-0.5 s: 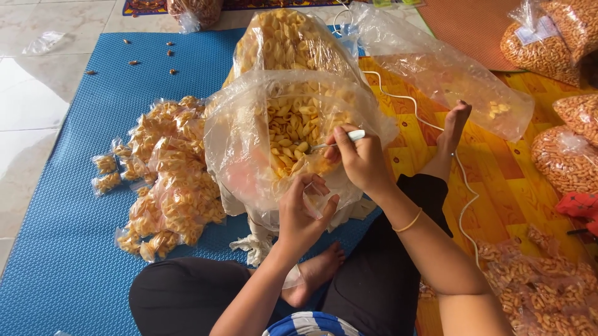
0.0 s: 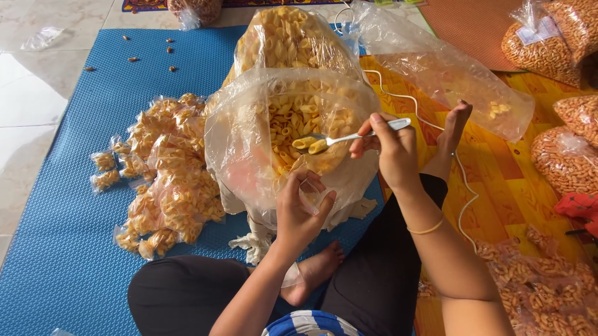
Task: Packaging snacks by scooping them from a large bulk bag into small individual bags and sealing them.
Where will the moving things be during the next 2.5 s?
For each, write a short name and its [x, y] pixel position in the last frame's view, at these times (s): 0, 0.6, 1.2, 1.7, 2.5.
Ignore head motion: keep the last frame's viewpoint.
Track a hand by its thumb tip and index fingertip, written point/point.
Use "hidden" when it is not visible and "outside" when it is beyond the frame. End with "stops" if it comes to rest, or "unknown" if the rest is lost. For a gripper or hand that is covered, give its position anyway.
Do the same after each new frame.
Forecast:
metal spoon with white handle: [353, 136] [326, 190] [338, 128] [325, 140] [356, 135]
right hand: [376, 113]/[361, 134] [326, 184]/[332, 196] [342, 121]/[342, 138] [332, 125]/[329, 147] [381, 111]/[367, 134]

